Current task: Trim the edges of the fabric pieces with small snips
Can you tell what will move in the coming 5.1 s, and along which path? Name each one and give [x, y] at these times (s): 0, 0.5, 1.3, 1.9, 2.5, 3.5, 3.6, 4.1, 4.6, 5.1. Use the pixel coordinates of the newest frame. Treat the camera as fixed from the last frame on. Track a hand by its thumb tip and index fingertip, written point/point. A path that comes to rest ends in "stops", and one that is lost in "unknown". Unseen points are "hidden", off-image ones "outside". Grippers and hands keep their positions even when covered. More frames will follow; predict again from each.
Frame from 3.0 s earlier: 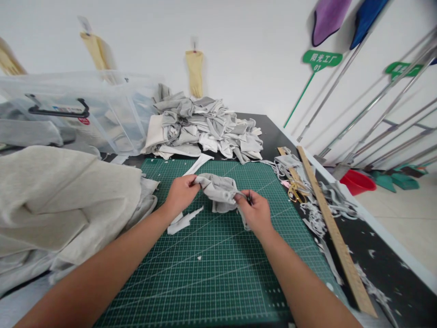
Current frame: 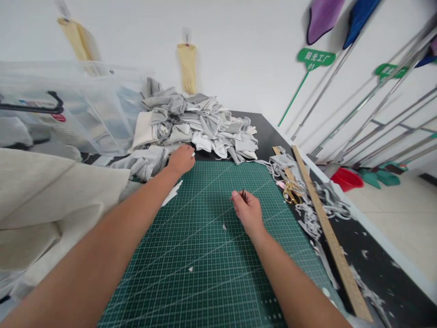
gray fabric panel with curled white edges: [176, 149] [180, 146] [216, 214] [214, 240] [204, 244] [198, 218] [193, 221] [190, 223] [199, 222] [195, 242]
small thread snips: [238, 200] [224, 207] [239, 199] [244, 198] [232, 205] [231, 204] [231, 205] [226, 211] stops
white fabric strip with wide ends: [172, 193] [172, 193] [172, 193] [172, 193] [163, 234] [128, 193] [130, 196] [131, 196] [166, 200] [163, 191]
left hand: [195, 157]/[194, 152] [192, 153]/[191, 155] [238, 265]/[239, 233] [208, 294]/[218, 273] [174, 215]/[176, 200] [154, 200]/[166, 189] [162, 204]/[173, 194] [163, 204]/[163, 206] [163, 204]/[158, 208] [153, 190]/[154, 182]

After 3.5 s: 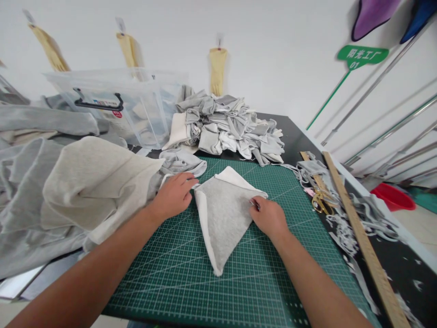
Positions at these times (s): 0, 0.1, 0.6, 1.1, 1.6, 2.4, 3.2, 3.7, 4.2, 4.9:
gray fabric panel with curled white edges: [225, 212] [226, 213] [224, 214] [228, 216] [224, 233] [223, 237] [220, 233] [230, 263] [228, 253] [225, 252]
small thread snips: [256, 204] [256, 205] [251, 210] [251, 208] [253, 211] [256, 206] [255, 206] [248, 212] [242, 209] [246, 198]
white fabric strip with wide ends: [166, 181] [166, 184] [167, 184] [194, 192] [192, 184] [182, 184] stops
left hand: [187, 190]/[197, 181] [193, 194]/[202, 187] [193, 195]/[193, 197] [193, 195]/[188, 198] [186, 181]/[186, 174] [192, 208]/[208, 211] [225, 259]/[238, 239] [233, 301]/[252, 279] [237, 276]/[244, 233] [234, 270]/[240, 227]
right hand: [254, 205]/[252, 204] [252, 204]/[251, 202] [243, 208]/[243, 198] [245, 207]/[247, 209] [246, 207]/[255, 216] [257, 211]/[255, 205] [242, 209]/[250, 201] [238, 215]/[244, 206] [242, 212]/[238, 202] [247, 204]/[246, 199]

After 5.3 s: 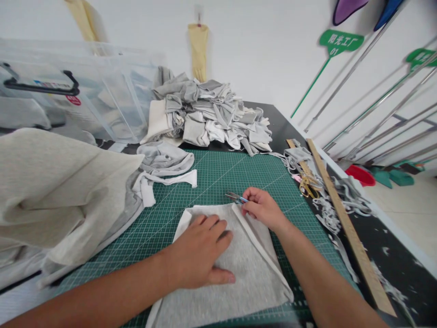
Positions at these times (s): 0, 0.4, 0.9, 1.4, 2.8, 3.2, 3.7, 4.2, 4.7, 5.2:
gray fabric panel with curled white edges: [221, 265] [222, 275] stops
small thread snips: [238, 198] [232, 206] [234, 209] stops
left hand: [235, 283]/[234, 237] [234, 298]/[241, 244] [236, 297]/[244, 248] unknown
right hand: [241, 204]/[244, 202] [235, 200]/[243, 212] [235, 203]/[244, 212] [235, 206]/[244, 213] [235, 206]/[245, 213] [234, 207]/[244, 212] stops

